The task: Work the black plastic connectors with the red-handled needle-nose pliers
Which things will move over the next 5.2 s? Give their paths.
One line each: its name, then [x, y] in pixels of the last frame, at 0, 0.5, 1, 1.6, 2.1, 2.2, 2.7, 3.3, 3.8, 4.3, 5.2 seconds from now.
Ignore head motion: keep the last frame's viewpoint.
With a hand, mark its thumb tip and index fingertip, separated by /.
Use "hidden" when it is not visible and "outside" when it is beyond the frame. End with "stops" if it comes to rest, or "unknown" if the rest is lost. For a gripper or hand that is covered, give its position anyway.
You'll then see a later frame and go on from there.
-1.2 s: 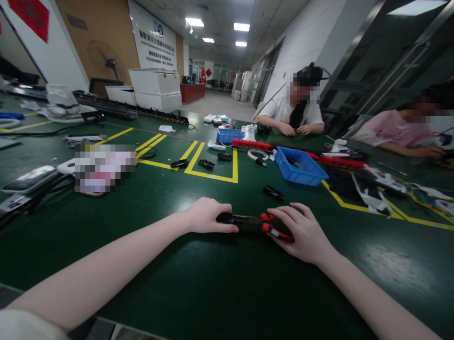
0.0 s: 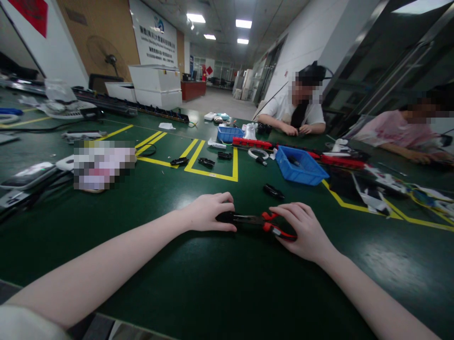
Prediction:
red-handled needle-nose pliers: [266, 222] [272, 210] [267, 209] [264, 219] [261, 218] [261, 217] [265, 216] [269, 210] [273, 218] [266, 218] [267, 219]
left hand: [236, 229]/[232, 215] [235, 223]/[237, 210] [229, 213]/[230, 211] [230, 215]/[231, 212] [231, 224]/[233, 212] [231, 224]/[233, 212] [232, 218]/[241, 206] [223, 200]/[226, 203] [235, 229]/[239, 201] [235, 227]/[239, 211] [233, 227]/[242, 213]
right hand: [277, 228]/[270, 210] [274, 221]/[278, 201] [272, 218]/[275, 199] [273, 228]/[269, 222] [265, 229]/[263, 207] [265, 227]/[262, 206] [265, 225]/[270, 208] [272, 219]/[275, 199] [278, 227]/[276, 204] [271, 226]/[269, 205] [269, 229]/[268, 208]

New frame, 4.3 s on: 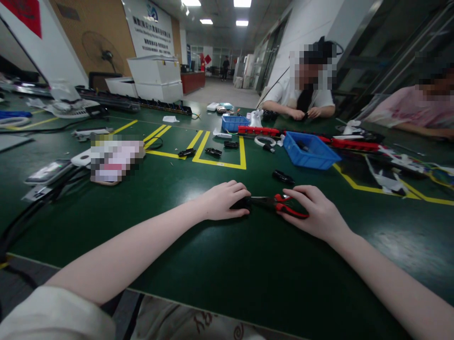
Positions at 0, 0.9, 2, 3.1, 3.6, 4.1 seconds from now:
left hand: [248, 212]/[251, 197] [246, 212]/[254, 199] [247, 213]/[254, 186] stops

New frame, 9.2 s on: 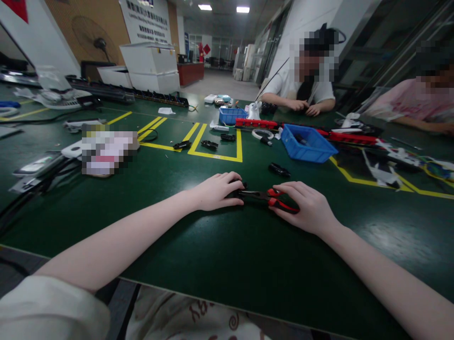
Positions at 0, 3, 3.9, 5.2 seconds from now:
right hand: [273, 206]/[272, 189] [282, 204]/[279, 177] [274, 208]/[270, 190] [272, 208]/[274, 192]

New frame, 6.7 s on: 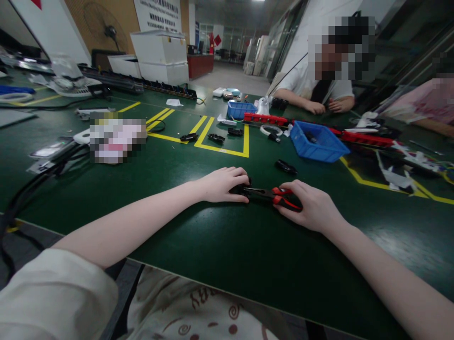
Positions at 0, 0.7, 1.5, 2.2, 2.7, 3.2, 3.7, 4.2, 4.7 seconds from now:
left hand: [247, 202]/[248, 187] [247, 200]/[248, 189] [247, 201]/[247, 189] [247, 200]/[254, 180] stops

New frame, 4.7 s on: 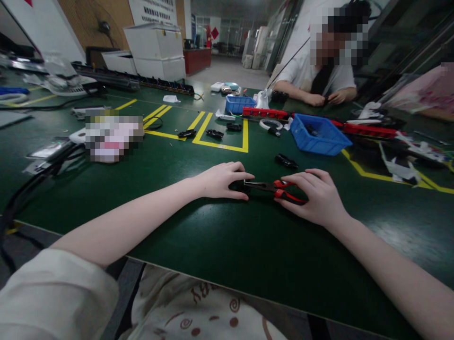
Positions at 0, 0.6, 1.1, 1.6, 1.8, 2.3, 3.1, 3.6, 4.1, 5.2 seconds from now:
red-handled needle-nose pliers: [277, 189] [276, 191] [277, 190] [277, 190] [276, 190] [281, 193] [282, 197] [281, 197] [281, 198] [286, 188]
black plastic connector: [238, 186] [239, 185] [239, 185] [239, 185] [239, 185] [240, 188] [242, 195] [242, 194] [240, 194] [239, 192]
left hand: [246, 198]/[254, 177] [245, 199]/[252, 178] [245, 198]/[245, 184] [245, 198]/[245, 184] [245, 199]/[245, 184] [240, 195]/[248, 187] [242, 187]/[246, 191] [245, 192]/[248, 196] [243, 193]/[245, 196] [238, 176]/[244, 180]
right hand: [278, 198]/[280, 182] [278, 197]/[279, 183] [279, 196]/[282, 181] [279, 197]/[282, 182] [279, 195]/[283, 182] [284, 199]/[284, 182] [285, 204]/[281, 185] [284, 206]/[280, 185] [285, 206]/[280, 185] [287, 196]/[289, 177]

